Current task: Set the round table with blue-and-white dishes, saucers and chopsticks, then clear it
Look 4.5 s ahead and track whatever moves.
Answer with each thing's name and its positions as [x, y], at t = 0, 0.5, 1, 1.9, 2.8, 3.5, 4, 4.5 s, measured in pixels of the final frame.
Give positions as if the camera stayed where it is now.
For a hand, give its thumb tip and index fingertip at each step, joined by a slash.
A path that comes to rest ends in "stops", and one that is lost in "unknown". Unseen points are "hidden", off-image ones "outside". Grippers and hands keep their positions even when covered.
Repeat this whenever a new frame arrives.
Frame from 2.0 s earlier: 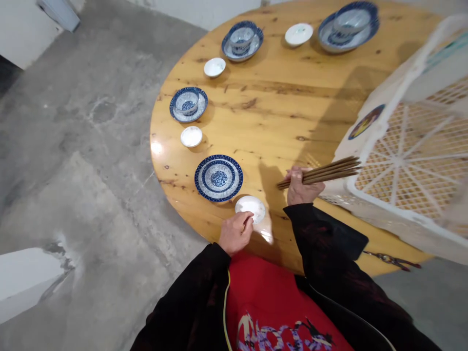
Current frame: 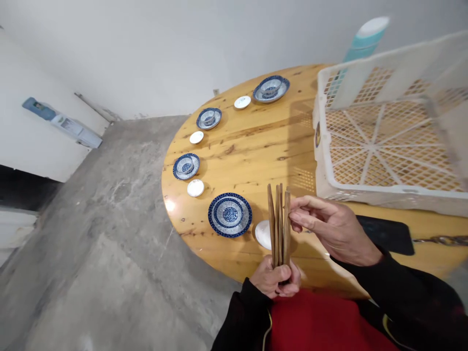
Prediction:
bundle of wooden chopsticks: [279, 229] [291, 235] [293, 242] [296, 237] [302, 227] [293, 228] [245, 232] [252, 223]
left hand: [287, 272]/[292, 284] [302, 279]/[294, 287] [307, 295]/[300, 294] [311, 288]/[304, 288] [305, 262]/[297, 261] [291, 254]/[284, 255] [257, 255]/[258, 263] [261, 252]/[261, 247]
right hand: [290, 216]/[286, 211] [312, 211]/[295, 199] [315, 213]/[296, 208] [318, 207]/[310, 201] [332, 189]/[328, 189] [307, 195]/[311, 200] unknown

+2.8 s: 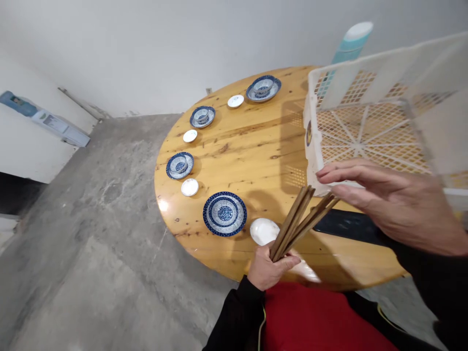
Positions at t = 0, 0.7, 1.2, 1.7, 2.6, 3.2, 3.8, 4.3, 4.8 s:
bundle of wooden chopsticks: [296, 224] [288, 225] [241, 231] [247, 221] [249, 239] [248, 236] [230, 243] [229, 258] [206, 308]
left hand: [299, 260]/[292, 258] [285, 251]/[279, 253] [253, 254]/[254, 262] [257, 250]/[256, 245] [261, 262]/[263, 269] [258, 259]/[260, 260] [235, 265]/[240, 268] [235, 279]/[238, 290] [211, 337]/[216, 332]
right hand: [327, 187]/[323, 187] [302, 193]/[306, 197] unknown

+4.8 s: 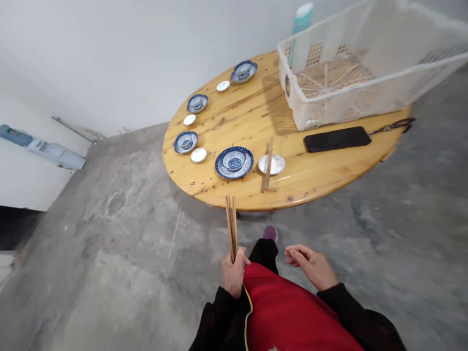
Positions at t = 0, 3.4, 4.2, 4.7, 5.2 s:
bundle of wooden chopsticks: [233, 231] [183, 205] [173, 198] [169, 193] [174, 181]
left hand: [243, 245]/[246, 250] [182, 219]/[194, 224] [171, 213]/[187, 222] [168, 207]/[181, 213] [170, 191]/[182, 200]
right hand: [288, 248]/[286, 251] [248, 181]/[252, 182] [164, 190]/[173, 194] [163, 183]/[172, 186] [170, 161]/[177, 166]

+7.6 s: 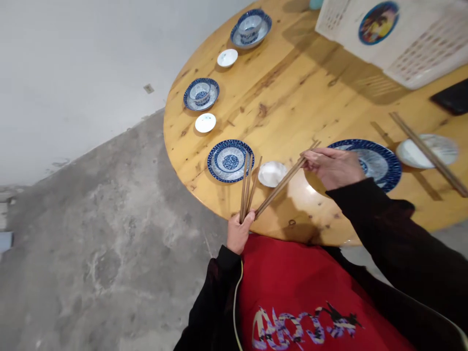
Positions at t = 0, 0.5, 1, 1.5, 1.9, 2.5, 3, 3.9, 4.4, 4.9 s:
bundle of wooden chopsticks: [246, 191] [250, 188] [253, 185] [251, 184] [252, 184] [252, 183] [252, 184] [254, 195] [246, 206] [213, 220]
pair of wooden chopsticks: [287, 178] [276, 169] [271, 171] stops
right hand: [301, 156]/[305, 156] [275, 138]/[284, 146] [265, 142]/[273, 149] [269, 140]/[278, 148] unknown

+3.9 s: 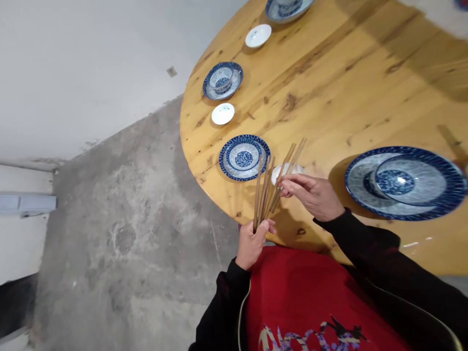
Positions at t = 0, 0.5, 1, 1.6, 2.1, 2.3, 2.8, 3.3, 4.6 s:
bundle of wooden chopsticks: [262, 197] [250, 208] [215, 216] [179, 223] [178, 217] [176, 204] [177, 162] [170, 142] [165, 132]
pair of wooden chopsticks: hidden hidden [219, 211] [195, 172] [194, 172] [190, 169] [184, 152] [173, 136] [183, 139]
left hand: [267, 221]/[274, 226] [253, 235]/[264, 239] [215, 242]/[231, 243] [179, 245]/[194, 245] [176, 237]/[190, 238] [174, 221]/[186, 225] [170, 178]/[180, 187] [159, 157]/[169, 166] [153, 143]/[164, 153]
right hand: [282, 184]/[278, 185] [266, 182]/[259, 190] [206, 200]/[215, 199] [194, 165]/[201, 172] [191, 166]/[196, 168] [188, 164]/[192, 166] [187, 149]/[185, 153] [174, 132]/[175, 137] [186, 132]/[190, 136]

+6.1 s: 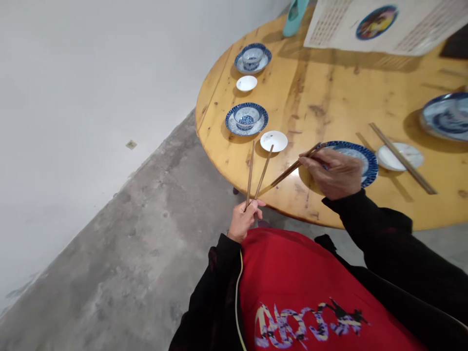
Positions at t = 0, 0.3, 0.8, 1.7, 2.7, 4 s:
bundle of wooden chopsticks: [256, 175] [257, 175] [251, 174] [255, 178] [246, 167] [243, 170]
pair of wooden chopsticks: [292, 168] [289, 171] [290, 166] [268, 175] [275, 183] [263, 185]
left hand: [257, 200]/[263, 206] [257, 199]/[263, 205] [252, 197]/[259, 201] [260, 201]/[265, 211] [245, 187]/[259, 191] [246, 195]/[252, 197]
right hand: [301, 158]/[300, 161] [300, 158]/[298, 161] [296, 156]/[297, 162] [265, 167]/[270, 170] [273, 170]/[280, 170] [265, 166]/[271, 169]

